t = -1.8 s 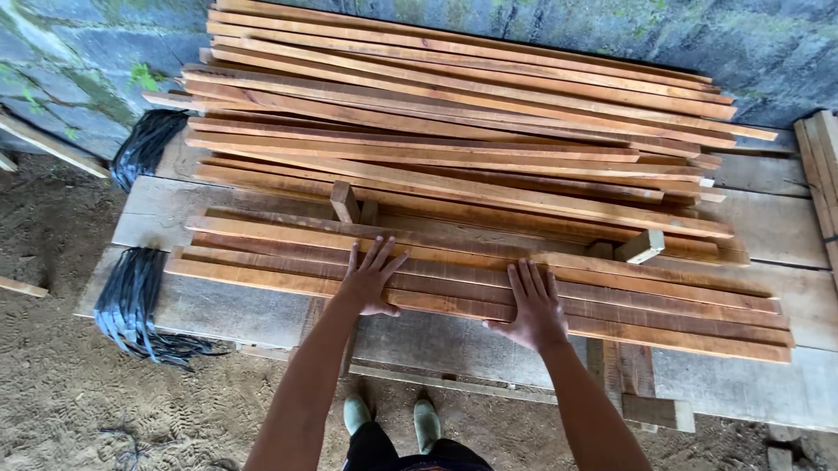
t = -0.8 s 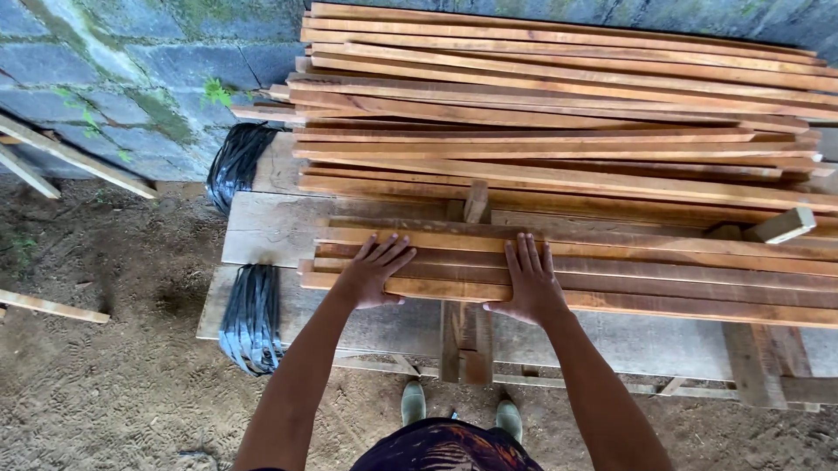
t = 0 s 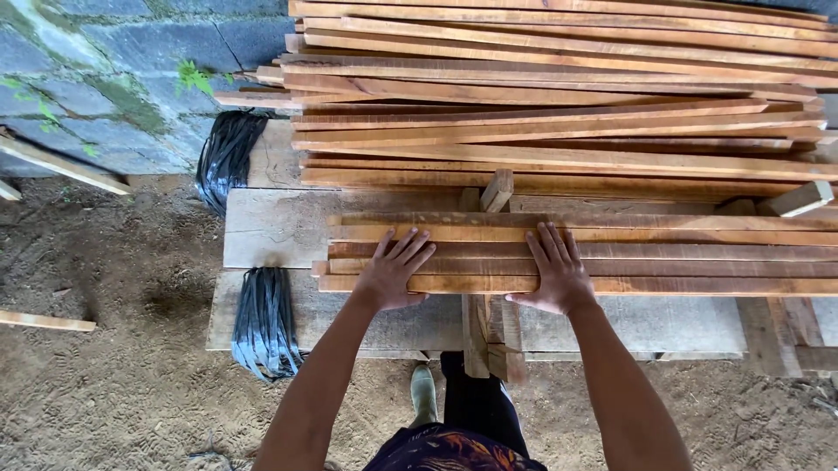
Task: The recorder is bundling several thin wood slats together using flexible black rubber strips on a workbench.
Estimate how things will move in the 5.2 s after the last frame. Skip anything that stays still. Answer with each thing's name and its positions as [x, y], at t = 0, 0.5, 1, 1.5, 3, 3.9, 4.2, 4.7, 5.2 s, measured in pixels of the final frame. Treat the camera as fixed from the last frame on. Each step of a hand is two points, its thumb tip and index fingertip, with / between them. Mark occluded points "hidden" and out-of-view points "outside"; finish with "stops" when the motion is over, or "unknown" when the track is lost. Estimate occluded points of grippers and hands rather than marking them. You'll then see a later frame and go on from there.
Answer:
light orange wood slat: [622, 285] [622, 285] [622, 285] [629, 288] [644, 293] stops
brown wood slat: [615, 268] [615, 268] [615, 268] [615, 268] [615, 268] [627, 271] [632, 272] stops
left hand: [424, 296]/[435, 246] [424, 298]/[434, 248] [414, 295]/[417, 254] [344, 308]/[309, 275] [371, 312]/[341, 274] [337, 287]/[324, 272] [336, 282]/[326, 272] [335, 284]/[325, 268] [331, 307]/[303, 266]
right hand: [512, 298]/[526, 231] [512, 301]/[526, 234] [509, 302]/[525, 236] [507, 300]/[507, 249] [535, 299]/[529, 265] [547, 283]/[534, 266] [539, 288]/[537, 263] [527, 280]/[529, 261] [550, 278]/[552, 259]

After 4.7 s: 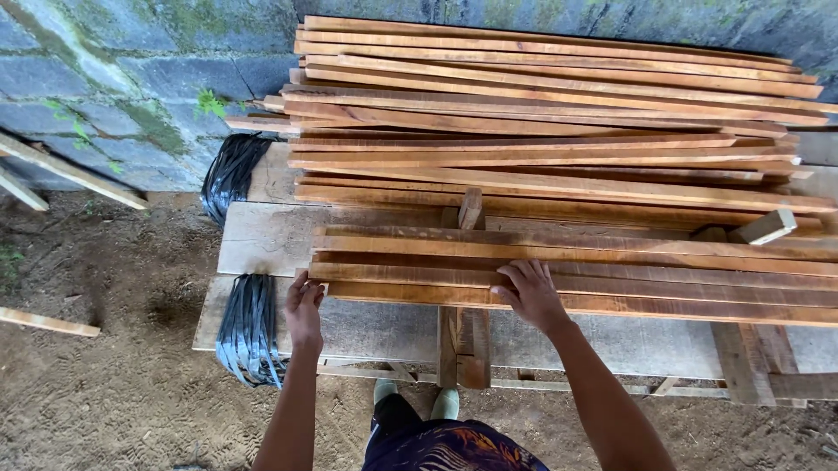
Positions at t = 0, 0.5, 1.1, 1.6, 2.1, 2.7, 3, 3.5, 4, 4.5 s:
left hand: [313, 287]/[306, 272] [310, 310]/[286, 271] [331, 316]/[314, 270] [338, 310]/[325, 266] [337, 308]/[324, 271] [325, 277]/[328, 277] [328, 272]/[325, 279] [329, 269]/[302, 267] [319, 260]/[313, 255] [306, 263]/[297, 254]
right hand: [495, 288]/[498, 271] [518, 287]/[520, 269] [519, 285]/[521, 268] [519, 287]/[522, 268] [505, 284]/[508, 265] [504, 282]/[501, 264] [505, 284]/[503, 264] [509, 279]/[507, 269] [504, 275]/[504, 251] [507, 270]/[507, 250]

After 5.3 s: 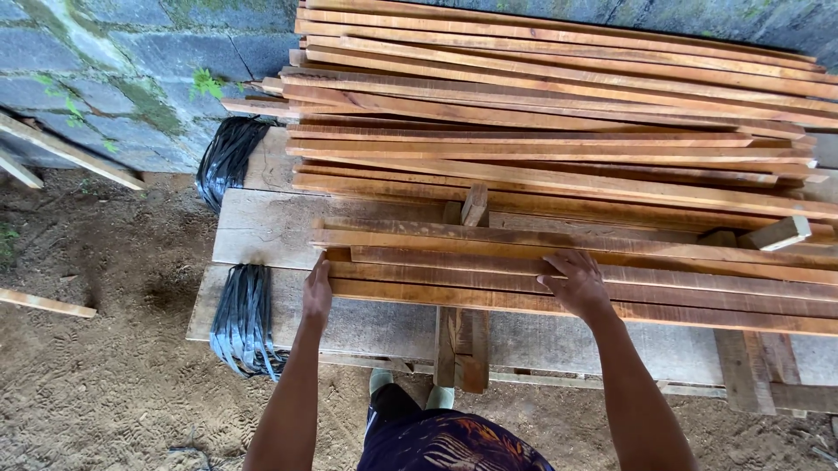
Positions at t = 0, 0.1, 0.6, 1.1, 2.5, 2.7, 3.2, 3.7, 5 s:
golden orange wood slat: [598, 256] [598, 256] [598, 256] [598, 256] [602, 253] [605, 253] [617, 259] [611, 255] [610, 257]
left hand: [328, 263]/[326, 253] [328, 264]/[326, 254] [322, 264]/[332, 251] [337, 247]/[338, 256] [318, 237]/[312, 221] [324, 247]/[319, 223] [321, 250]/[317, 239] [331, 248]/[331, 235] [333, 236]/[318, 232]
right hand: [542, 281]/[543, 258] [543, 281]/[544, 258] [525, 277]/[523, 255] [524, 277]/[523, 254] [512, 257]/[515, 233] [508, 254]/[509, 235] [537, 262]/[542, 242] [534, 262]/[536, 242] [520, 253]/[524, 234]

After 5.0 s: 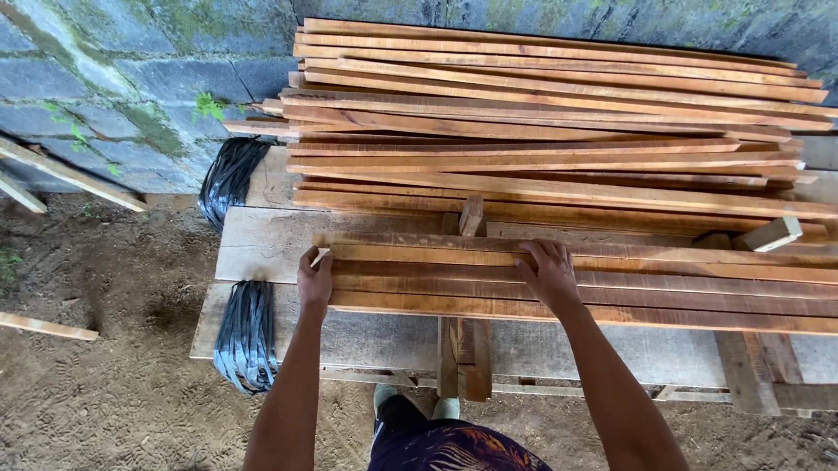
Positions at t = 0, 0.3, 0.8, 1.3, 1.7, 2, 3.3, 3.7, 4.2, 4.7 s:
left hand: [331, 252]/[316, 249] [314, 248]/[309, 251] [308, 249]/[312, 246] [325, 250]/[323, 245] [329, 246]/[324, 244] [343, 246]/[333, 244] [400, 275]/[391, 246] [397, 281]/[390, 250] [402, 314]/[404, 255] [406, 316]/[403, 257]
right hand: [515, 262]/[518, 243] [508, 261]/[518, 237] [516, 253]/[521, 241] [524, 252]/[527, 239] [523, 253]/[528, 240] [522, 253]/[526, 242] [508, 287]/[528, 244] [508, 285]/[524, 253] [503, 314]/[509, 260] [499, 313]/[506, 262]

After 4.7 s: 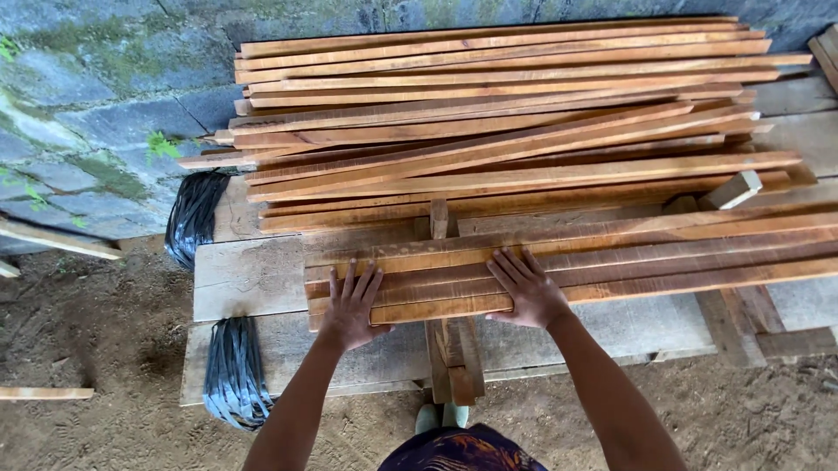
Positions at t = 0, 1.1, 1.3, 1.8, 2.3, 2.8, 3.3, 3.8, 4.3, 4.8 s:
light orange wood slat: [570, 294] [570, 294] [570, 294] [570, 294] [570, 294] [570, 294] [570, 294] [587, 288] [578, 302] [578, 312]
left hand: [394, 328]/[382, 270] [494, 334]/[486, 262] [489, 333]/[479, 260] [480, 320]/[476, 253] [529, 277]/[485, 247] [508, 278]/[498, 249] [521, 322]/[510, 262] [472, 307]/[505, 270] [478, 326]/[492, 302] [480, 324]/[488, 323]
right hand: [485, 313]/[484, 261] [495, 316]/[490, 258] [503, 318]/[496, 255] [589, 314]/[592, 253] [660, 293]/[688, 233] [657, 290]/[686, 237] [683, 285]/[697, 239] [694, 285]/[691, 244] [688, 298]/[686, 266] [692, 311]/[689, 302]

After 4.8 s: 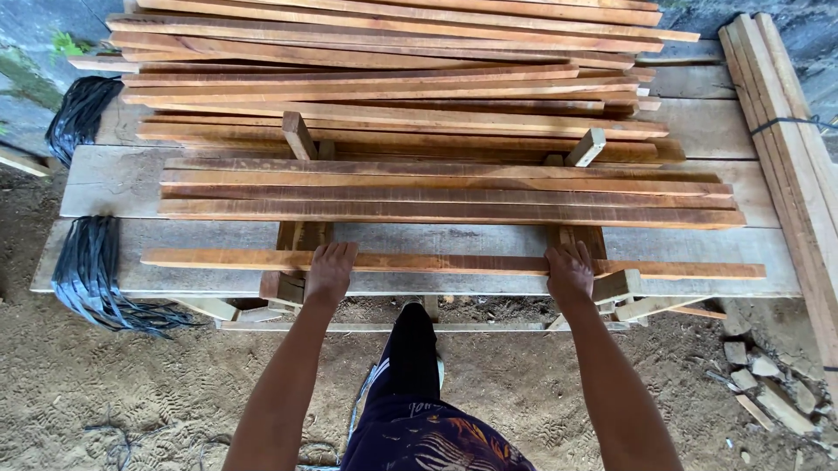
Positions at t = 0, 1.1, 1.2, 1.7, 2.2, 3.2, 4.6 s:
brown wood slat: [452, 212] [452, 212] [452, 212] [452, 212] [452, 212] [453, 210] [449, 234]
left hand: [346, 258]/[352, 256] [415, 272]/[414, 263] [390, 281]/[387, 269] [338, 278]/[341, 265] [365, 256]/[340, 273] [340, 204]/[341, 215] [353, 249]/[345, 232]
right hand: [552, 269]/[549, 260] [466, 278]/[466, 271] [495, 280]/[497, 272] [547, 284]/[546, 276] [522, 256]/[542, 272] [548, 200]/[541, 212] [517, 250]/[520, 233]

